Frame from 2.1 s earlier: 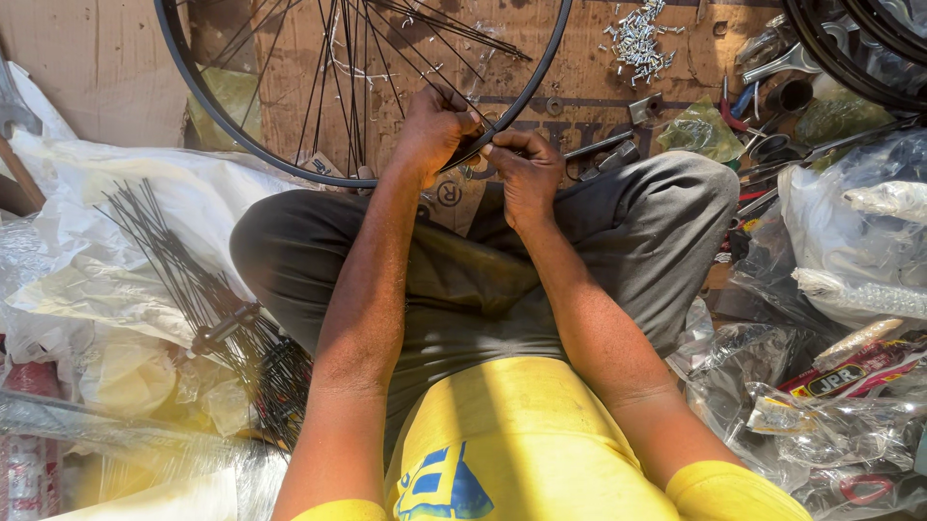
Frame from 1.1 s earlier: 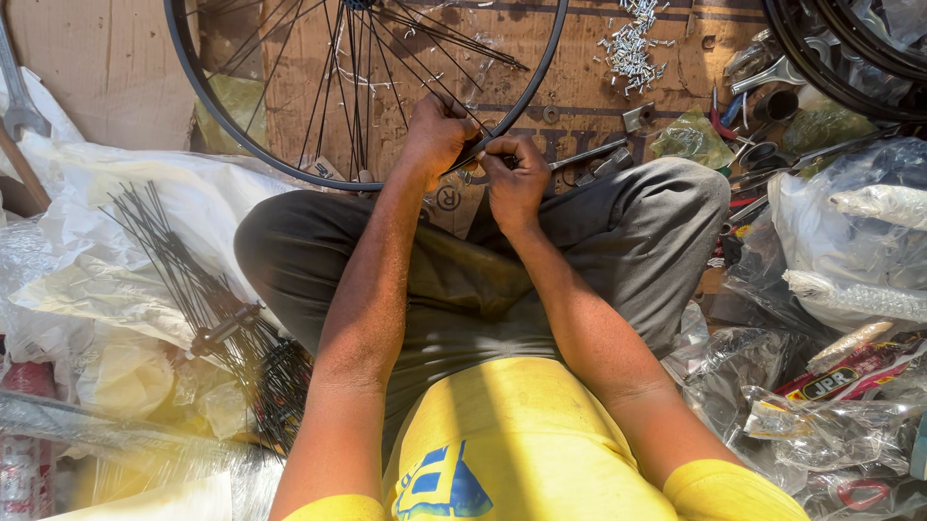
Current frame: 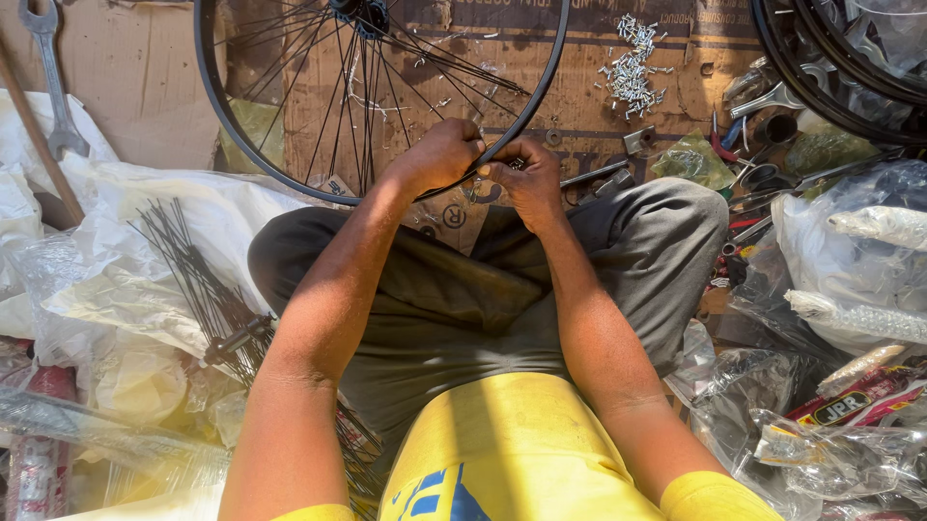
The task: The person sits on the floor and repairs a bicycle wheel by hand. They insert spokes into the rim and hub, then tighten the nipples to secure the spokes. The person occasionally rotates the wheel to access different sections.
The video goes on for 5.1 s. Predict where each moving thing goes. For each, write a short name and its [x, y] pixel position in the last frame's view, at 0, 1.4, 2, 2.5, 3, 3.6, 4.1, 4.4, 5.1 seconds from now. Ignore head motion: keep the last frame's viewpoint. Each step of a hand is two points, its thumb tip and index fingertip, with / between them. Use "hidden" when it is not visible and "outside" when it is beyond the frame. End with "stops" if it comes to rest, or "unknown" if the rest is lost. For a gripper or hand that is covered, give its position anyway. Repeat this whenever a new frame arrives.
black spoked bicycle wheel: [377, 29] [376, 24] [382, 4] [386, 6] outside [405, 8] outside [403, 5] [396, 35]
left hand: [484, 145]/[478, 158] [488, 127]/[468, 147] [493, 135]/[482, 142] [505, 163]/[492, 154] [429, 168]/[421, 164] [408, 203]/[415, 194] [429, 199]/[426, 188] [430, 198]/[427, 190] [461, 178]/[438, 169]
right hand: [484, 167]/[492, 159] [495, 154]/[502, 145] [402, 55]/[420, 25] [407, 39]/[417, 30] unknown

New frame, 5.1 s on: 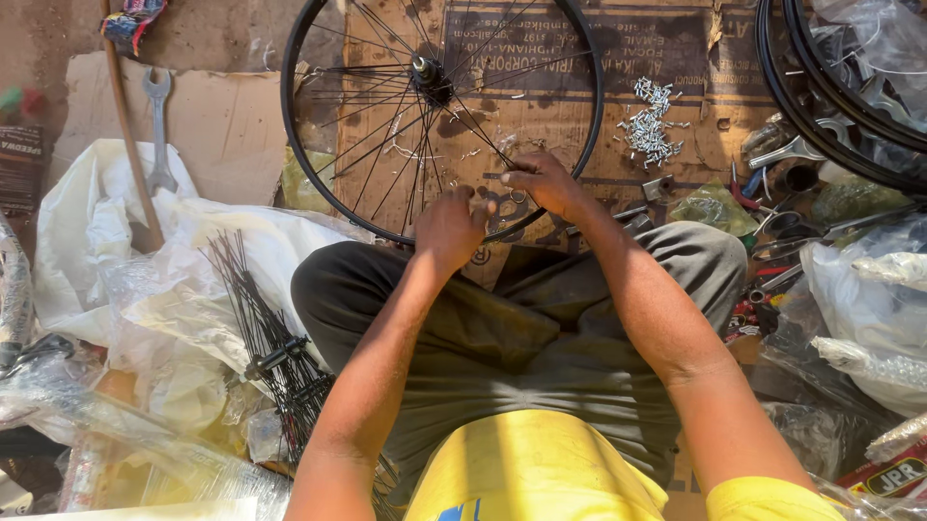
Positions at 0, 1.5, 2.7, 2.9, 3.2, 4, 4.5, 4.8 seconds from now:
black spoked bicycle wheel: [440, 90] [442, 88] [429, 72] [433, 79] stops
left hand: [486, 207]/[467, 200] [502, 187]/[496, 187] [501, 170]/[498, 169] [505, 168]/[498, 167] [509, 157]/[502, 157] [511, 159]/[505, 160] stops
right hand: [506, 175]/[513, 181] [571, 169]/[574, 162] [503, 158]/[503, 142] [527, 149]/[533, 147] [549, 192]/[552, 184] [517, 188]/[521, 188] stops

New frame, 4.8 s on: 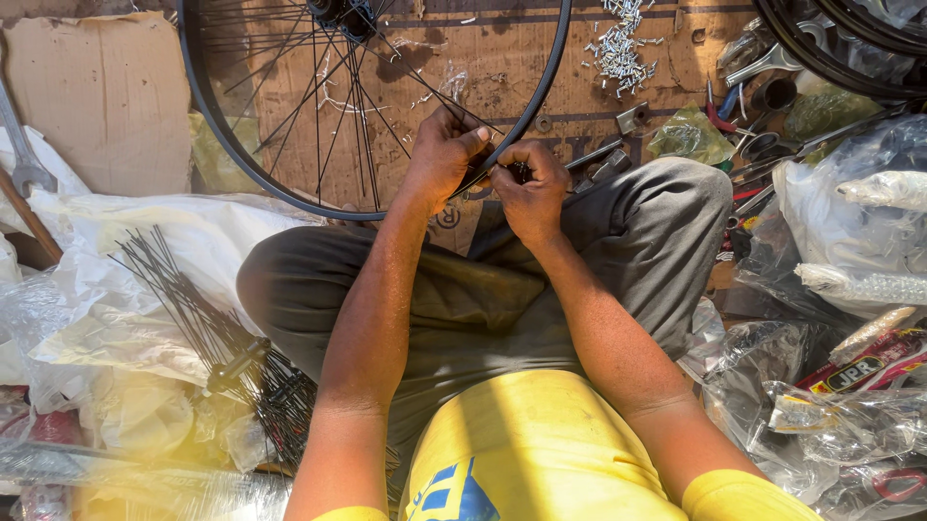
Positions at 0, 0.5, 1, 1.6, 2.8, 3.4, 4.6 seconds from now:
handful of silver spoke nipples: hidden hidden hidden hidden [562, 148] [537, 162] hidden
left hand: [485, 126]/[475, 127] [483, 139]/[471, 130] [490, 141]/[483, 149] [491, 136]/[481, 150] [488, 141]/[473, 149] [459, 126]/[454, 138] [479, 129]/[468, 128]
right hand: [496, 163]/[505, 162] [492, 164]/[509, 156] [492, 166]/[502, 152] [495, 162]/[502, 149] [568, 130]/[563, 118] [538, 129]/[537, 129] [493, 167]/[498, 166]

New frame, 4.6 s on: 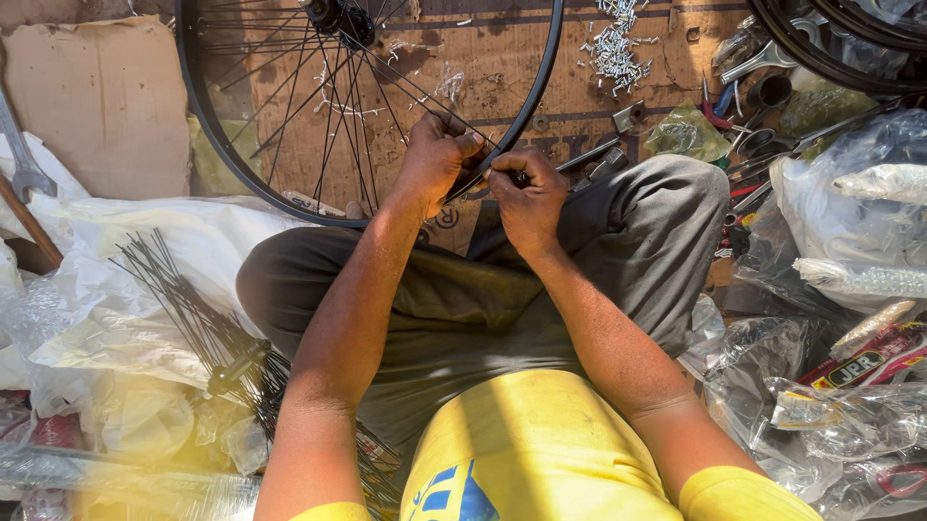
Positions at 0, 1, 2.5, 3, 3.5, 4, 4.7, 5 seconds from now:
left hand: [477, 132]/[466, 132] [492, 148]/[490, 154] [481, 137]/[479, 146] [483, 142]/[482, 159] [447, 207]/[441, 207] [446, 210]/[440, 207] [435, 127]/[415, 138] [430, 112]/[421, 111]
right hand: [491, 169]/[496, 168] [497, 170]/[510, 158] [499, 160]/[505, 146] [501, 159]/[506, 148] [516, 158]/[523, 162] [513, 162]/[522, 160] [503, 170]/[511, 165] [463, 105]/[459, 110]

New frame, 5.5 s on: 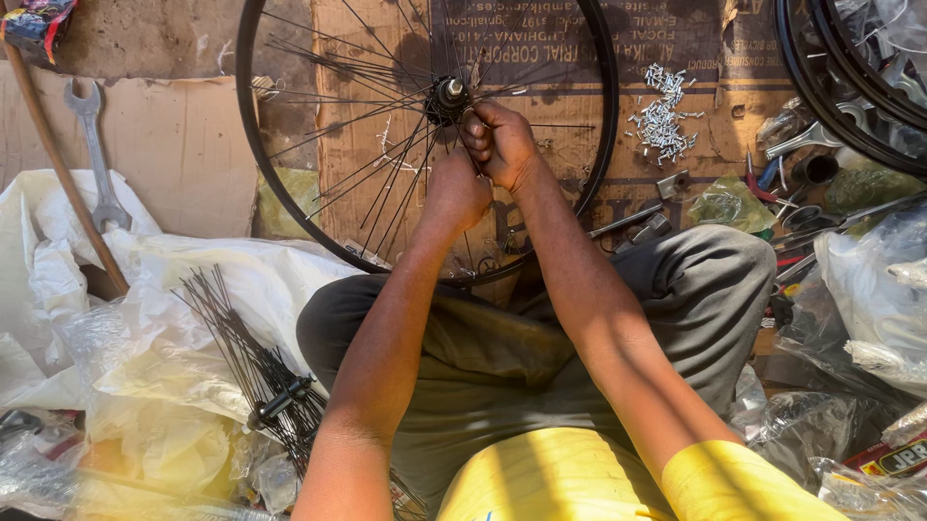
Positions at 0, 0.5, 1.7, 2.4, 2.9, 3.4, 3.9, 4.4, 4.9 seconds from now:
black spoked bicycle wheel: [429, 101] [432, 107] [419, 112] stops
left hand: [486, 183]/[472, 167] [484, 185]/[469, 176] [515, 218]/[506, 216] [508, 189]/[501, 196] [515, 187]/[503, 196] [515, 189]/[504, 195] [514, 189]/[504, 196] [516, 190]/[506, 201] [499, 185]/[483, 181]
right hand: [479, 101]/[468, 99] [532, 97]/[535, 106] [590, 209]/[588, 201] [547, 230]/[548, 221] [522, 231]/[530, 229] [521, 233]/[527, 233] [523, 226]/[539, 223] stops

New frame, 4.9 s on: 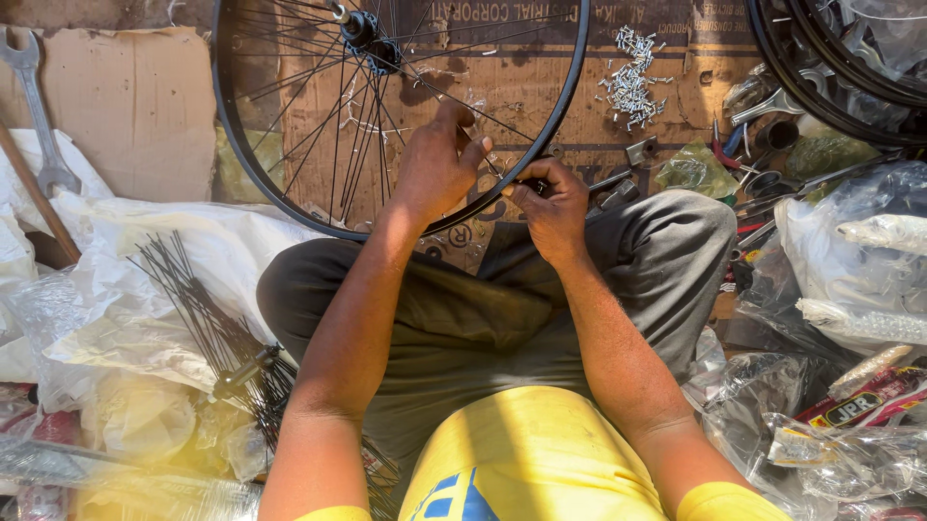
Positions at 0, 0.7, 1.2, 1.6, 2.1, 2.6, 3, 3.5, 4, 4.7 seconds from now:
black spoked bicycle wheel: [397, 55] [425, 50] [419, 53] [420, 58] [415, 59] [417, 60] [420, 64] [420, 68] [430, 57] [446, 61]
left hand: [482, 137]/[466, 133] [521, 169]/[515, 171] [522, 167]/[512, 181] [519, 167]/[509, 177] [502, 134]/[493, 160] [518, 171]/[514, 174] [497, 207]/[482, 201] [504, 177]/[502, 185] [512, 201]/[510, 191] [499, 210]/[498, 205]
right hand: [506, 186]/[515, 178] [518, 192]/[530, 180] [517, 192]/[527, 179] [514, 193]/[527, 182] [513, 192]/[524, 182] [516, 194]/[528, 183] [587, 146]/[586, 152] [577, 153]/[570, 161] [495, 169]/[501, 165] [515, 172]/[507, 172]

